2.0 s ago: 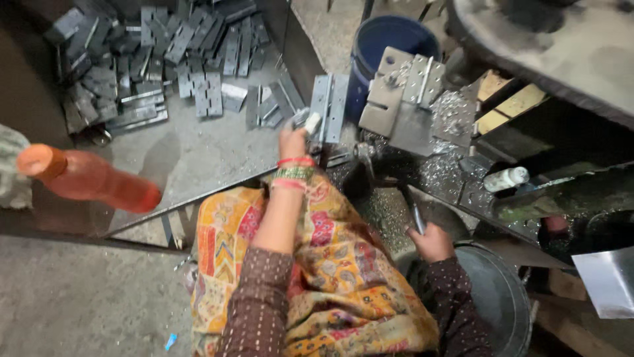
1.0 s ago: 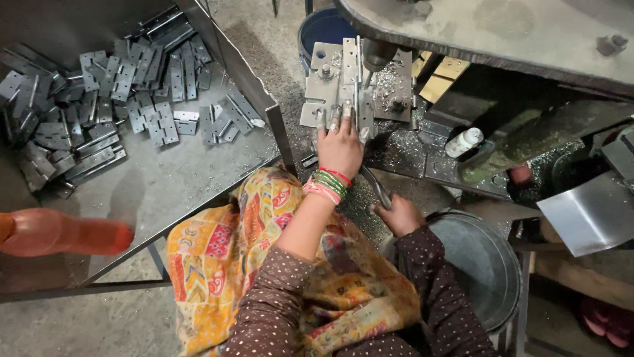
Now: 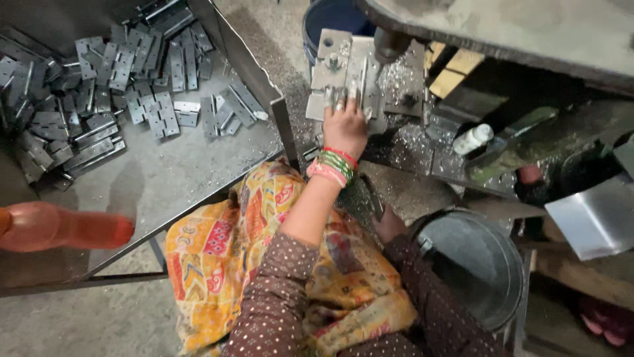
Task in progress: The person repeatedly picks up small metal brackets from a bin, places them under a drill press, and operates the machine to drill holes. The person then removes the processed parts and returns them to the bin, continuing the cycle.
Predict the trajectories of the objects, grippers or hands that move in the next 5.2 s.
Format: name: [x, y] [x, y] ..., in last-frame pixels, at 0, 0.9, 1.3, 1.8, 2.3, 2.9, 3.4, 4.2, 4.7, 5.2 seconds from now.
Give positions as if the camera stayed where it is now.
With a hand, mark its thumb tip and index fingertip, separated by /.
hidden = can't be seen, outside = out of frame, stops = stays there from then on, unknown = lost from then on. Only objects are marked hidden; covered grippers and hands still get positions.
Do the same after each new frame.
drill press lever handle: [371, 192] [378, 187] [381, 185] [373, 193] [384, 185] [379, 181] [381, 182] [373, 193] [382, 188] [383, 186]
steel hinge: [363, 87] [367, 71] [367, 70] [369, 60] [368, 132] [351, 102] [365, 100] [365, 85] [369, 71] [368, 66]
left hand: [357, 119]/[357, 116] [365, 102]/[364, 103] [363, 103]/[364, 100] [360, 93]/[359, 93] [361, 158]/[365, 143] [348, 122]/[338, 97] [364, 125]/[359, 113] [360, 110]/[359, 102] [364, 105]/[364, 108] [361, 101]/[362, 97]
right hand: [370, 212]/[380, 203] [378, 210]/[388, 209] [379, 210]/[395, 211] [373, 215]/[378, 209] [381, 204]/[398, 201] [379, 202]/[395, 202] [382, 208]/[398, 209] [376, 213]/[385, 207] [383, 214]/[395, 209] [383, 214]/[397, 214]

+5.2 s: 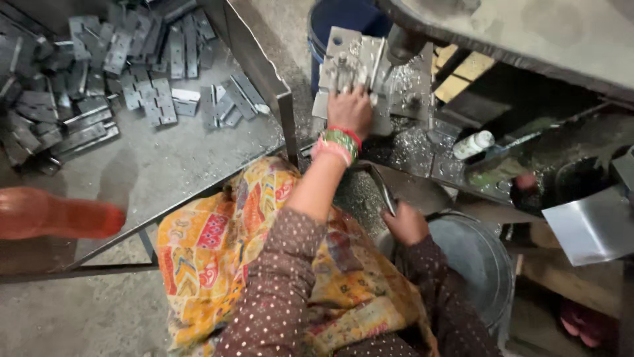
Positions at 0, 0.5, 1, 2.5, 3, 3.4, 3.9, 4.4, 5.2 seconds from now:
drill press lever handle: [380, 186] [378, 192] [404, 183] [408, 182] [394, 178] [388, 178] stops
steel hinge: [246, 95] [246, 95] [246, 95] [246, 95] [234, 70] [307, 91] [286, 82] [345, 110] [371, 102]
left hand: [365, 100]/[366, 96] [368, 108]/[369, 99] [242, 115]/[219, 96] [234, 128]/[236, 131] [228, 120]/[227, 112] [282, 118]/[285, 115] [271, 115]/[275, 110] [320, 133]/[323, 128] [371, 133]/[365, 128]
right hand: [379, 214]/[393, 215] [374, 213]/[389, 204] [408, 215]/[421, 219] [410, 210]/[424, 214] [396, 205]/[414, 203] [388, 203]/[407, 200] [383, 203]/[399, 203] stops

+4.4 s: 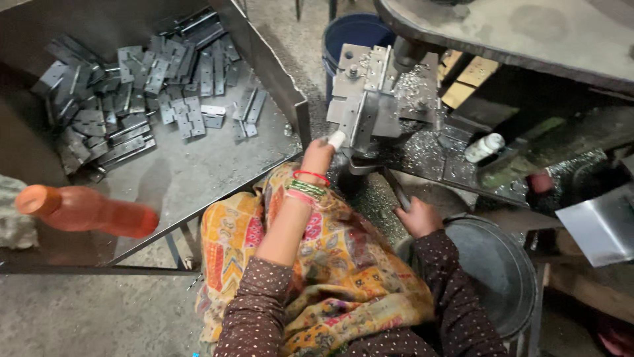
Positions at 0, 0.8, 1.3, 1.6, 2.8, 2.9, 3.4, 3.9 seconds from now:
drill press lever handle: [394, 186] [396, 184] [388, 197] [396, 190] [394, 197] [387, 200] [390, 191] [391, 191]
steel hinge: [358, 119] [383, 111] [383, 105] [381, 100] [380, 76] [381, 74] [378, 98] [381, 115]
left hand: [334, 141]/[337, 136] [383, 139]/[377, 135] [375, 134]/[374, 129] [377, 126]/[375, 123] [375, 106]/[374, 110] [376, 102]/[374, 105] [376, 137]/[374, 138] [383, 129]/[381, 129]
right hand: [394, 209]/[410, 208] [395, 206]/[415, 209] [384, 215]/[397, 208] [397, 217]/[414, 217] [395, 222]/[407, 222] [387, 222]/[401, 221] [392, 216]/[407, 219] [389, 212]/[405, 217]

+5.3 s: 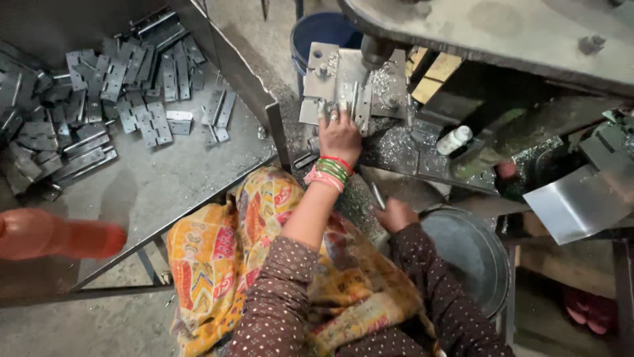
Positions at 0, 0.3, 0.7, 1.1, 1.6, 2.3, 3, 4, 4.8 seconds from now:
drill press lever handle: [371, 187] [364, 197] [371, 188] [363, 197] [364, 197] [372, 191] [374, 195] [409, 189] [372, 184]
steel hinge: [355, 105] [352, 101] [351, 97] [351, 93] [355, 79] [355, 75] [353, 67] stops
steel hinge: [220, 108] [220, 108] [220, 108] [220, 108] [220, 108] [220, 108] [220, 108] [235, 110] [267, 132]
left hand: [350, 129]/[348, 122] [351, 125]/[347, 115] [348, 127]/[346, 121] [349, 122]/[347, 116] [354, 114]/[354, 108] [350, 102]/[350, 104] [343, 112]/[342, 100] [231, 126]/[223, 115] [266, 160]/[266, 151]
right hand: [371, 209]/[386, 209] [361, 216]/[372, 202] [369, 211]/[385, 213] [362, 215]/[368, 209] [365, 217]/[377, 211] [373, 217]/[387, 220] [370, 217]/[381, 207] [414, 219]/[434, 227] [376, 210]/[392, 208]

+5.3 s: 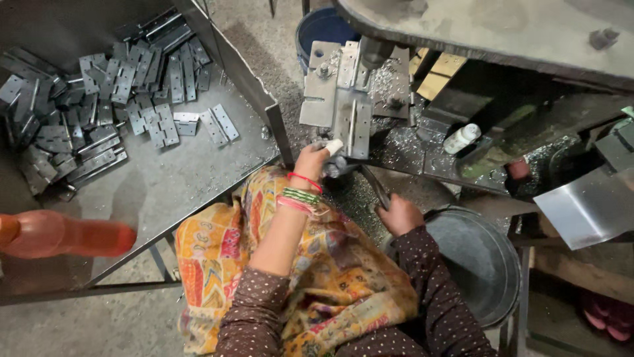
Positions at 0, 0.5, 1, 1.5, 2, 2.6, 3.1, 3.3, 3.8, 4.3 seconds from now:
drill press lever handle: [374, 184] [374, 184] [368, 195] [369, 194] [368, 196] [368, 198] [374, 188] stops
steel hinge: [352, 125] [354, 106] [355, 104] [355, 91] [358, 76] [358, 67] [355, 100] [359, 130] [352, 111] [347, 95]
left hand: [330, 149]/[334, 142] [350, 134]/[347, 123] [348, 136]/[346, 129] [350, 125]/[349, 119] [355, 110]/[354, 108] [352, 95]/[349, 99] [356, 137]/[351, 133] [349, 149]/[354, 133] [354, 117]/[351, 101] [335, 117]/[334, 93]
right hand: [375, 207]/[391, 205] [373, 206]/[391, 207] [368, 214]/[377, 208] [368, 216]/[379, 209] [371, 218]/[383, 210] [370, 218]/[382, 213] [374, 210]/[391, 213] stops

